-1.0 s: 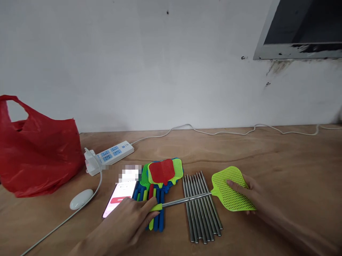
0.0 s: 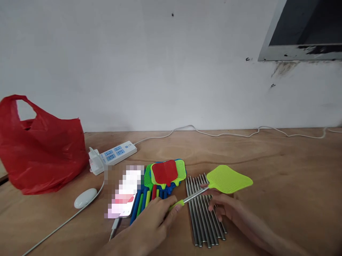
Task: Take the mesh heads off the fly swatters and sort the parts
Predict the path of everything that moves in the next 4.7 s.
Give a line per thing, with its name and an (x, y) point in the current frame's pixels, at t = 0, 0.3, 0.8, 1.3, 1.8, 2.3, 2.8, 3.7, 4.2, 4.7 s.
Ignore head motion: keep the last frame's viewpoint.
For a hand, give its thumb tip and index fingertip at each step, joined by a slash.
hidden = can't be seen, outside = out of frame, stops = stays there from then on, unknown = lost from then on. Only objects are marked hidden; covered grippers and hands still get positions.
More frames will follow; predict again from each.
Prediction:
lime green fly swatter: (199, 193) (221, 194) (241, 199) (237, 197) stops
red swatter handle: (154, 194) (154, 194) (154, 194) (160, 210) (163, 208) (158, 200) (164, 188) (166, 203) (166, 206) (167, 206)
telescopic metal rod: (191, 212) (191, 212) (191, 212) (191, 212) (191, 212) (188, 211) (199, 215) (203, 181) (200, 188) (195, 191)
left hand: (181, 206)/(177, 220) (179, 198)/(176, 206) (159, 187)/(155, 186) (168, 192)/(165, 186) (172, 188)/(172, 180) (166, 182)/(163, 194) (167, 183)/(173, 192) (177, 200)/(175, 208) (178, 204)/(176, 212) (179, 203)/(178, 210)
right hand: (211, 190)/(208, 191) (219, 175)/(217, 185) (227, 180)/(235, 191) (202, 192)/(204, 197) (188, 202)/(192, 204) (186, 201)/(190, 204) (194, 203)/(199, 206) (211, 174)/(204, 175) (207, 180)/(201, 181) (201, 186)/(196, 189)

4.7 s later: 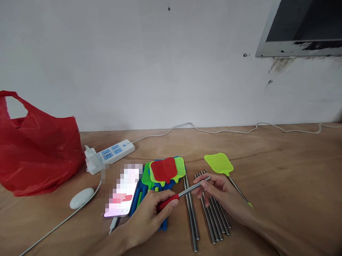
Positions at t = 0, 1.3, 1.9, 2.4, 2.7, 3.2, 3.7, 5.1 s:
red mesh swatter head: (164, 169) (172, 192) (173, 191) (170, 182) (170, 182) (169, 181) (167, 182) (188, 160)
red swatter handle: (166, 203) (249, 230) (249, 231) (252, 232) (251, 234) (249, 233) (252, 232) (255, 231)
telescopic metal rod: (194, 187) (218, 186) (215, 188) (208, 209) (207, 209) (205, 208) (208, 206) (218, 191)
left hand: (178, 200)/(178, 208) (174, 202)/(170, 174) (175, 211)/(173, 175) (176, 202)/(167, 171) (176, 201)/(167, 169) (175, 200)/(166, 169) (162, 181)/(159, 162) (160, 183)/(161, 172)
right hand: (200, 182)/(195, 185) (208, 168)/(207, 181) (204, 171)/(204, 185) (197, 202)/(195, 203) (195, 203)/(195, 204) (194, 205)/(197, 204) (194, 203)/(199, 201) (204, 174)/(206, 184)

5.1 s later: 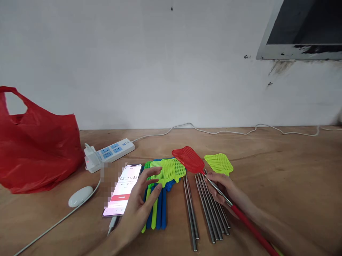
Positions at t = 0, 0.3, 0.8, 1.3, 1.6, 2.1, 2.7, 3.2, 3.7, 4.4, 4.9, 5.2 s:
red mesh swatter head: (188, 159) (191, 155) (222, 154) (200, 165) (198, 165) (204, 175) (216, 180) (215, 177) (216, 177) (219, 178) (223, 181) (217, 188)
red swatter handle: (254, 230) (245, 232) (175, 214) (166, 236) (160, 236) (150, 243) hidden hidden hidden (155, 231) (154, 234) (155, 235)
telescopic metal rod: (218, 191) (217, 191) (198, 186) (183, 197) (180, 194) (184, 204) (187, 207) (186, 207) (189, 209) (189, 204) (188, 208) (184, 213)
left hand: (160, 181)/(161, 171) (165, 187)/(168, 192) (175, 196)/(179, 197) (184, 212)/(176, 225) (181, 206)/(174, 219) (186, 212)/(177, 227) (184, 216)/(169, 236) (179, 224)/(164, 240) (187, 223)/(167, 240) (178, 222)/(169, 237) (174, 225)/(168, 238) (174, 228)/(168, 240)
right hand: (204, 174)/(206, 184) (205, 173)/(207, 180) (207, 176)/(201, 176) (205, 181)/(201, 177) (221, 165)/(222, 155) (191, 199)/(191, 196) (197, 194)/(198, 201) (202, 191)/(204, 194) (202, 195)/(200, 201) (213, 185)/(206, 174) (216, 169)/(214, 170) (211, 173)/(210, 173)

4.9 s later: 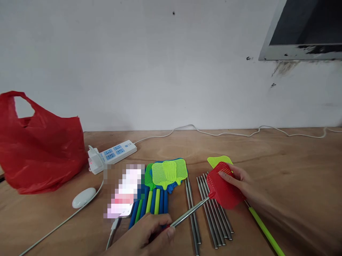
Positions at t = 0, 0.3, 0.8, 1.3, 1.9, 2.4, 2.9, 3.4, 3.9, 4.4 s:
red mesh swatter head: (226, 185) (220, 192) (224, 190) (224, 169) (217, 147) (209, 154) (214, 163) stops
red swatter handle: (156, 238) (157, 238) (159, 227) (170, 216) (254, 232) (245, 222) (248, 228) (250, 228) stops
telescopic metal rod: (190, 212) (186, 217) (190, 208) (194, 193) (234, 187) (226, 185) (229, 191) stops
left hand: (176, 228)/(169, 242) (176, 231)/(169, 243) (170, 228)/(170, 228) (181, 211)/(180, 226) (174, 195)/(170, 206) (170, 196)/(166, 205) (169, 197)/(165, 209) stops
right hand: (219, 172)/(216, 173) (214, 176)/(212, 176) (215, 174)/(214, 175) (221, 178)/(210, 179) (218, 162)/(218, 174) (210, 167)/(223, 179) (221, 174)/(226, 175) (224, 177)/(224, 173) (227, 182)/(225, 176) (227, 178)/(227, 176)

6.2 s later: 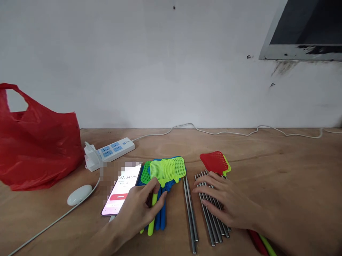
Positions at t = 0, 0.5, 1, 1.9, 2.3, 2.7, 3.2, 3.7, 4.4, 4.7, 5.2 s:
lime green mesh swatter head: (162, 171) (162, 171) (162, 171) (162, 171) (162, 171) (162, 171) (162, 171) (162, 171) (162, 171) (163, 171) (166, 193)
lime green swatter handle: (153, 213) (160, 214) (166, 201) (166, 202) (165, 202) (165, 203) (170, 203) (169, 203) (179, 210) (225, 220) (242, 225)
telescopic metal rod: (189, 215) (191, 215) (195, 211) (196, 213) (193, 215) (195, 214) (204, 173) (203, 175) (204, 178) (211, 173) (208, 182)
left hand: (164, 192)/(155, 199) (169, 193)/(161, 196) (166, 191)/(162, 192) (171, 197)/(170, 195) (171, 196)/(168, 197) (172, 197)/(167, 201) (173, 205)/(173, 207) (173, 204)/(174, 205) (171, 202)/(176, 200) (167, 191)/(167, 174) (169, 214)/(171, 178)
right hand: (206, 200)/(194, 197) (204, 219)/(189, 222) (205, 213)/(196, 219) (195, 213)/(192, 212) (191, 201)/(193, 199) (191, 199)/(195, 201) (210, 164)/(209, 168) (211, 167)/(209, 169) (204, 176)/(199, 181) (209, 166)/(207, 176) (203, 172)/(202, 186)

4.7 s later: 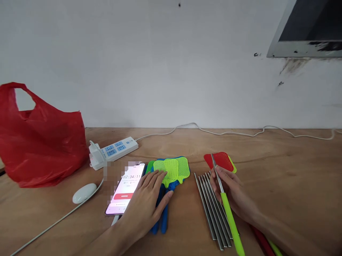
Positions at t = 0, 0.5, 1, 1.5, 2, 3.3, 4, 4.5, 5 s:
lime green mesh swatter head: (166, 171) (170, 194) (172, 193) (169, 182) (167, 181) (183, 161) (227, 155) (229, 162) (229, 168)
lime green swatter handle: (232, 224) (250, 230) (250, 229) (260, 238) (258, 237) (254, 236) (184, 215) (175, 212) (171, 213)
telescopic metal rod: (217, 174) (213, 183) (211, 185) (208, 208) (207, 208) (215, 193) (204, 184) (200, 186) (196, 191)
left hand: (170, 191)/(170, 174) (173, 215)/(175, 178) (172, 211)/(174, 177) (172, 196)/(166, 171) (164, 182)/(161, 165) (162, 179)/(154, 158) (179, 204)/(181, 208) (179, 210)/(175, 213) (181, 212)/(177, 216)
right hand: (215, 167)/(212, 178) (208, 173)/(207, 187) (206, 177)/(199, 183) (201, 204)/(192, 201) (198, 204)/(192, 201) (204, 180)/(201, 183) (211, 173)/(207, 175) (210, 180)/(202, 174) (207, 189)/(199, 177)

